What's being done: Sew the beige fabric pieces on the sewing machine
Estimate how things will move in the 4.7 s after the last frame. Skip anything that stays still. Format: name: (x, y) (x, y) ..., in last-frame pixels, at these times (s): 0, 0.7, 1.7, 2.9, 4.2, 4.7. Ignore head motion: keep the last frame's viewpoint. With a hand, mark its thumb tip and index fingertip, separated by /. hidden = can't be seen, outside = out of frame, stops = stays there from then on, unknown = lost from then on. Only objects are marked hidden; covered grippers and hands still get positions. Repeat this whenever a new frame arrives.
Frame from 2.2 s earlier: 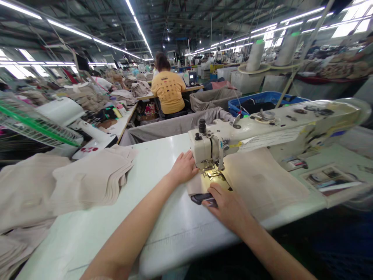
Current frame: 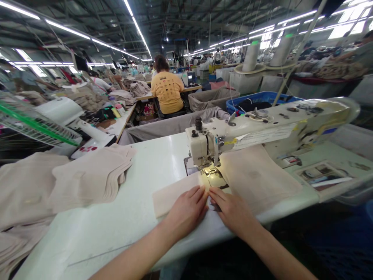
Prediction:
beige fabric piece: (182, 193) (177, 175) (172, 187) (188, 198) (179, 189) (177, 188)
left hand: (207, 207)/(210, 195) (201, 180)/(203, 175) (196, 190)/(199, 178) (171, 189)/(165, 190) (202, 188)/(205, 179) (202, 188)/(205, 179)
right hand: (219, 203)/(207, 194) (209, 187)/(204, 182) (214, 192)/(211, 186) (222, 214)/(211, 210) (218, 197)/(206, 194) (218, 198)/(205, 194)

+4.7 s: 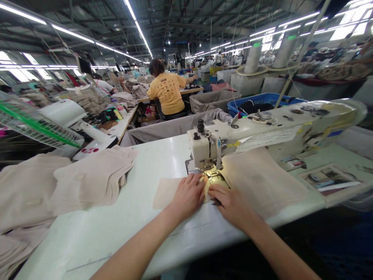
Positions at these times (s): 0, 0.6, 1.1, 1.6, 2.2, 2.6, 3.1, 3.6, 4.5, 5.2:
beige fabric piece: (179, 191) (181, 191) (179, 173) (180, 170) (176, 185) (207, 215) (202, 200) (202, 193) (203, 194) (207, 216)
dark thread snips: (216, 201) (219, 208) hidden hidden hidden hidden hidden (222, 197) stops
left hand: (204, 191)/(207, 182) (208, 210)/(213, 201) (203, 186)/(204, 185) (201, 185)/(206, 180) (203, 191)/(205, 185) (206, 206)/(212, 200) (202, 190)/(206, 187) (201, 188)/(206, 181) (201, 189)/(206, 182) (207, 219)/(211, 204)
right hand: (220, 202)/(207, 198) (225, 207)/(209, 198) (214, 187)/(204, 185) (217, 196)/(205, 188) (216, 196)/(205, 188) (219, 209)/(210, 202) (214, 194)/(206, 191) (223, 198)/(219, 196) (223, 200)/(216, 195) (226, 199)/(218, 191)

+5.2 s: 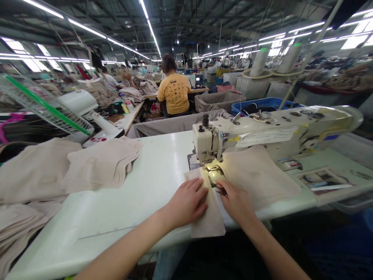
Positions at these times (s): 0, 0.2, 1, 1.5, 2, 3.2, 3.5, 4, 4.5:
beige fabric piece: (205, 203) (205, 203) (205, 208) (203, 206) (205, 205) (173, 190) (159, 191) (154, 187) (186, 192)
left hand: (205, 205)/(209, 193) (205, 200)/(205, 181) (207, 206)/(205, 184) (198, 193)/(203, 187) (196, 193)/(200, 191) (162, 200)/(168, 198) (143, 198)/(151, 195) (140, 198)/(146, 191) (177, 199)/(177, 181)

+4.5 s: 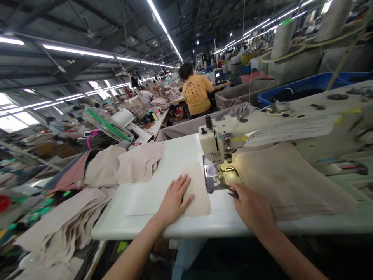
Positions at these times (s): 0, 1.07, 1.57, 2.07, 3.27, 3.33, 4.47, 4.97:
beige fabric piece: (194, 190) (193, 190) (189, 174) (195, 134) stops
beige fabric piece: (286, 179) (286, 179) (286, 179) (286, 179) (286, 180) (285, 181) (214, 192) (216, 197)
dark thread snips: (234, 193) (235, 194) (233, 196) hidden (275, 202) (279, 201) (244, 190) (243, 200)
left hand: (190, 195)/(190, 178) (191, 197)/(189, 181) (196, 189)/(198, 182) (175, 165)/(179, 163) (228, 203)/(236, 202) (229, 201)/(242, 195) (185, 186)/(188, 194) (185, 189)/(186, 188)

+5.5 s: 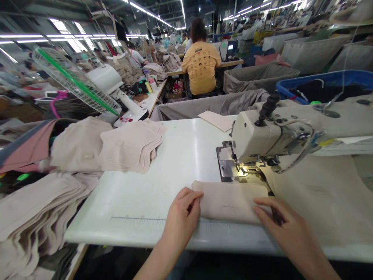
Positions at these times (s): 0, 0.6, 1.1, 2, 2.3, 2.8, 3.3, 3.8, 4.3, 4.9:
beige fabric piece: (230, 202) (229, 203) (229, 204) (226, 200) (226, 200) (225, 201) (228, 188) (228, 170) (227, 167) (226, 156)
dark thread snips: (277, 216) (276, 215) (276, 215) (278, 210) (275, 207) (272, 207) (263, 208) (246, 205) (245, 202) (246, 199)
left hand: (196, 199)/(204, 197) (197, 198)/(204, 198) (197, 198)/(204, 199) (199, 194)/(203, 197) (200, 195)/(201, 198) (201, 194)/(201, 198) (207, 179)/(207, 171) (231, 159)/(232, 153) (231, 159)/(232, 155) (236, 184)/(236, 185)
right hand: (256, 208)/(255, 205) (255, 208)/(255, 205) (255, 207)/(255, 205) (259, 199)/(254, 202) (259, 199)/(254, 203) (257, 199)/(254, 204) (254, 203)/(252, 195) (242, 200)/(239, 194) (241, 198)/(240, 193) (244, 197)/(239, 188)

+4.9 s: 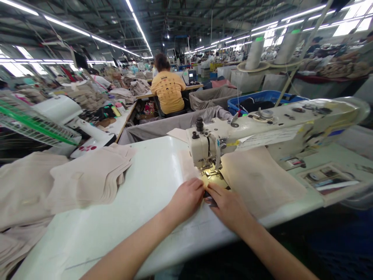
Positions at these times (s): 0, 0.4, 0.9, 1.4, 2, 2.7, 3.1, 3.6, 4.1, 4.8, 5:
beige fabric piece: (192, 167) (190, 162) (186, 156) (185, 156) (180, 197) (179, 194) (180, 196) (178, 179) (176, 175) stops
dark thread snips: (212, 201) (209, 193) (211, 195) (211, 195) (214, 199) (212, 199) (217, 208) (210, 191) (211, 196) stops
left hand: (202, 189)/(203, 191) (201, 186)/(204, 187) (199, 179)/(203, 176) (198, 179)/(202, 173) (201, 191)/(206, 185) (198, 188)/(205, 180) (207, 206)/(210, 199) (202, 187)/(204, 187) (199, 181)/(205, 176) (198, 181)/(203, 177) (198, 180)/(202, 175)
right hand: (210, 200)/(205, 193) (208, 192)/(202, 183) (210, 194)/(204, 185) (210, 193)/(204, 185) (210, 198)/(206, 194) (208, 197)/(204, 192) (212, 206)/(207, 195) (206, 190)/(202, 184) (209, 196)/(202, 187) stops

